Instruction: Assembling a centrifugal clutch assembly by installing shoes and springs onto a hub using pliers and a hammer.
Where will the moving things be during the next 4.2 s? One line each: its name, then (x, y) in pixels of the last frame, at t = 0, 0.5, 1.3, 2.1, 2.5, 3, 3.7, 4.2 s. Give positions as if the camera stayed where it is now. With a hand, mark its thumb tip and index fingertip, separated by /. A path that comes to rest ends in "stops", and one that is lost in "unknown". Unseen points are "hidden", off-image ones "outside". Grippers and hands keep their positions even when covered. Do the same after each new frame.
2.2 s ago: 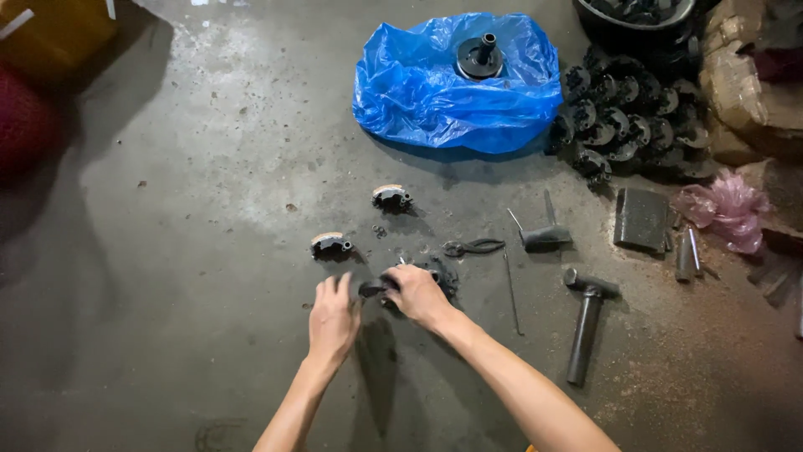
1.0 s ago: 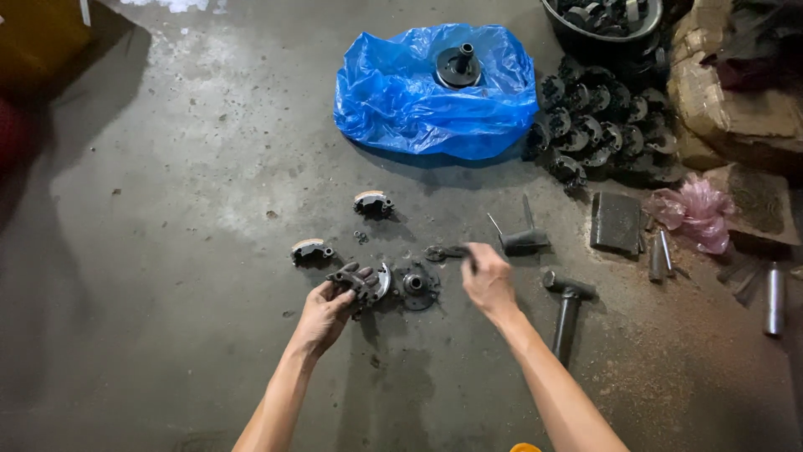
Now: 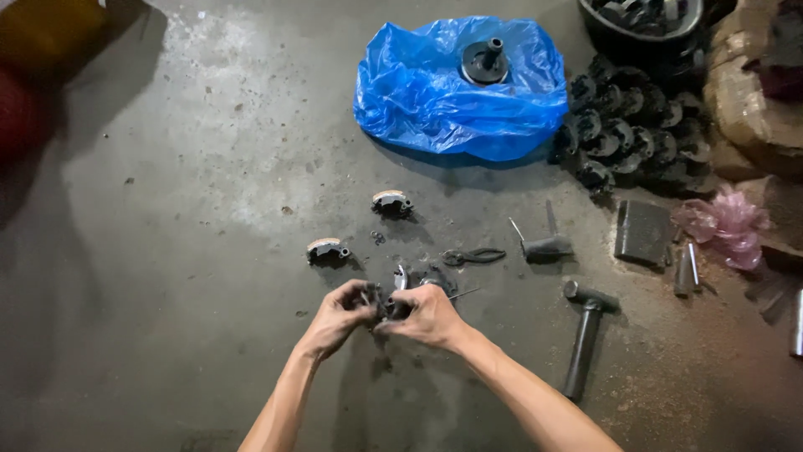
thin metal hook rod: (452, 298) (442, 307) (429, 320) (465, 285) (426, 323) (427, 317) (427, 307) (437, 234)
worn dark clutch shoe: (373, 301) (352, 290) (371, 289) (317, 305) stops
worn dark clutch shoe: (401, 275) (401, 275) (401, 275) (401, 275) (380, 297) (365, 291) (375, 285) (372, 284)
left hand: (380, 314)/(376, 290) (362, 286)/(351, 280) (385, 292)/(371, 283) (371, 317)/(354, 302) (377, 311)/(371, 297) (365, 284)/(362, 276) (382, 294)/(372, 284) (376, 298)/(368, 278)
right hand: (372, 329)/(405, 320) (423, 255)/(426, 257) (391, 303)/(394, 295) (418, 272)/(418, 261) (385, 275)/(390, 290) (408, 290)/(419, 281) (390, 297)/(391, 294) (421, 230)/(418, 228)

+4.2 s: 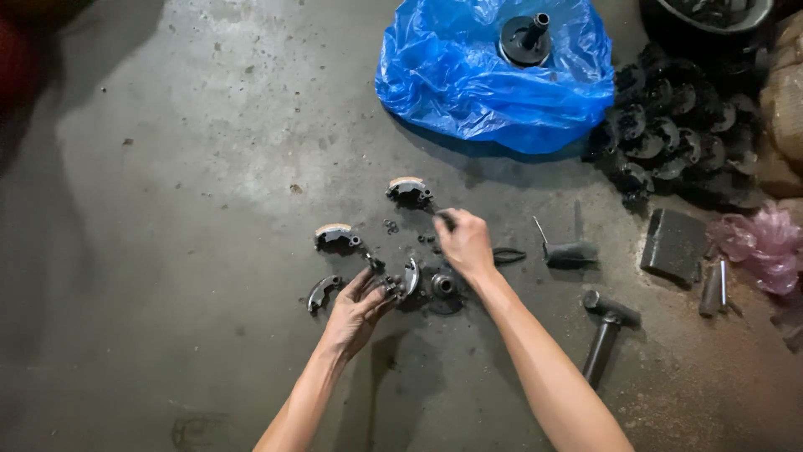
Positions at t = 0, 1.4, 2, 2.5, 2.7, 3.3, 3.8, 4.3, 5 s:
thin metal hook rod: (457, 229) (483, 307) (462, 301) (446, 297) (447, 311) (449, 309) (443, 305) hidden hidden
worn dark clutch shoe: (381, 276) (361, 293) (316, 293) stops
worn dark clutch shoe: (410, 279) (410, 279) (408, 277) (401, 267) (399, 267) (398, 273) (398, 270) (377, 271) (382, 281)
left hand: (385, 291)/(376, 268) (374, 304)/(366, 288) (410, 306)/(398, 275) (396, 291)/(353, 241) (403, 276)/(399, 266) (398, 276)/(397, 266) (398, 274)/(391, 267) (381, 272)/(373, 270) (393, 279)/(378, 281)
right hand: (437, 221)/(435, 218) (405, 315)/(419, 305) (461, 238)/(459, 240) (414, 271)/(418, 270) (415, 272)/(419, 283) (418, 283)/(419, 281) (414, 280)/(415, 278) (411, 270)/(421, 271) (422, 296)/(410, 263)

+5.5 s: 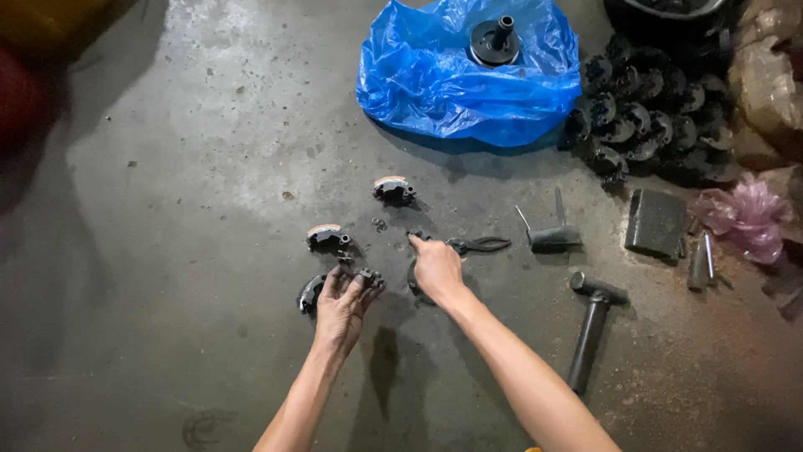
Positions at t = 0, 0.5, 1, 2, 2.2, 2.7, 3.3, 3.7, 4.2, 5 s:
thin metal hook rod: hidden (445, 273) (454, 283) hidden hidden (508, 300) stops
worn dark clutch shoe: (359, 274) (359, 273) (366, 291) (280, 278) (306, 287) stops
left hand: (363, 277)/(349, 267) (369, 279)/(362, 264) (383, 307)/(375, 280) (290, 289)/(282, 275) (309, 300)/(299, 285) (396, 299)/(398, 281) (429, 295)/(427, 290) (414, 291)/(413, 285) (418, 290)/(415, 288) (348, 245)/(351, 232)
right hand: (422, 252)/(406, 241) (397, 277)/(396, 274) (377, 304)/(397, 298) (462, 246)/(465, 244) (492, 269)/(497, 264) (434, 314)/(434, 303) (436, 319)/(430, 307) (427, 310)/(427, 297) (433, 302)/(440, 286) (434, 308)/(439, 290)

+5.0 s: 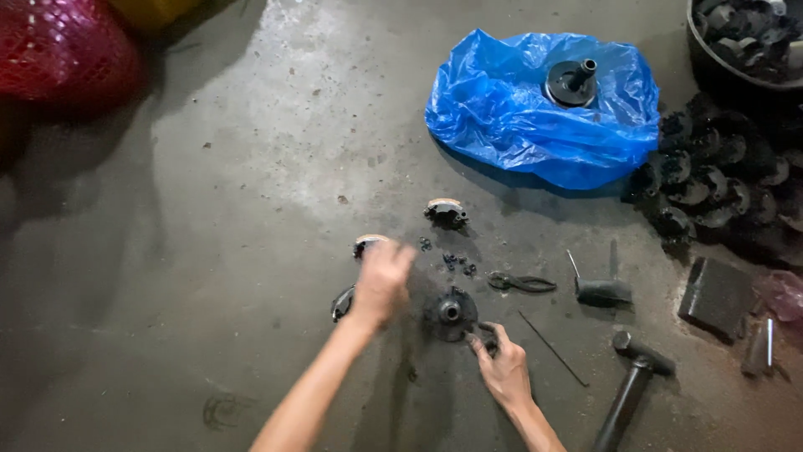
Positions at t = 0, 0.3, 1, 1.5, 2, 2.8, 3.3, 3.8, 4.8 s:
clutch shoe with tan lining: (369, 244) (381, 242) (493, 342) (468, 346) (465, 346) (469, 349) (440, 327) (411, 306) (410, 284)
clutch shoe with tan lining: hidden hidden (374, 249) (374, 249) (428, 277) (510, 319) (472, 321) (462, 344) (419, 363)
clutch shoe with tan lining: hidden hidden hidden hidden hidden (375, 249) (375, 249) (373, 249) (505, 326)
left hand: (403, 264)/(409, 252) (367, 248)/(373, 234) (443, 325)/(445, 300) (451, 321)/(451, 314) (370, 254)/(381, 224) (449, 313)/(440, 303) (452, 306)/(453, 297) (360, 256)/(357, 246) (438, 320)/(440, 313)
right hand: (475, 343)/(482, 325) (481, 338)/(483, 324) (482, 346)/(492, 326) (460, 358)/(471, 331) (459, 346)/(468, 324) (496, 329)/(511, 308) (472, 333)/(477, 309) (468, 343)/(476, 319) (485, 337)/(497, 312)

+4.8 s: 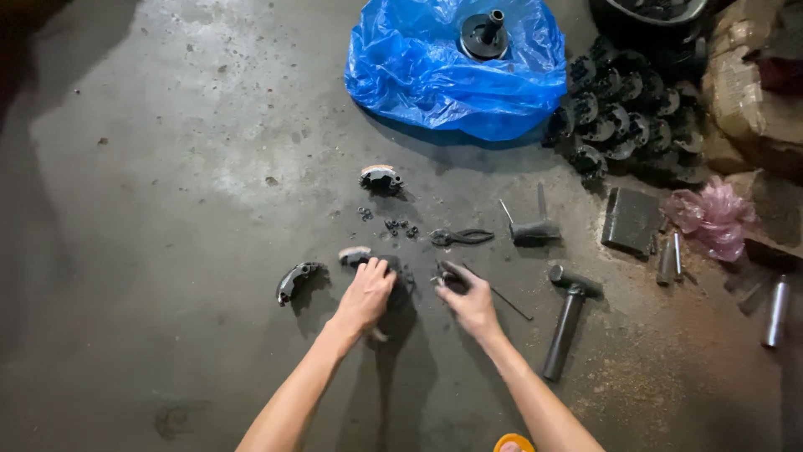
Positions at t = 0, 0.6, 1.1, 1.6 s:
clutch shoe with tan lining: (378, 331) (369, 332) (362, 332) (416, 322)
clutch shoe with tan lining: (450, 279) (414, 292) (407, 272) (398, 264)
left hand: (389, 286)/(389, 278) (391, 290)/(390, 276) (384, 289)/(390, 270) (400, 292)/(383, 262)
right hand: (434, 292)/(442, 268) (414, 306)/(412, 282) (447, 279)/(452, 258) (431, 294)/(443, 257)

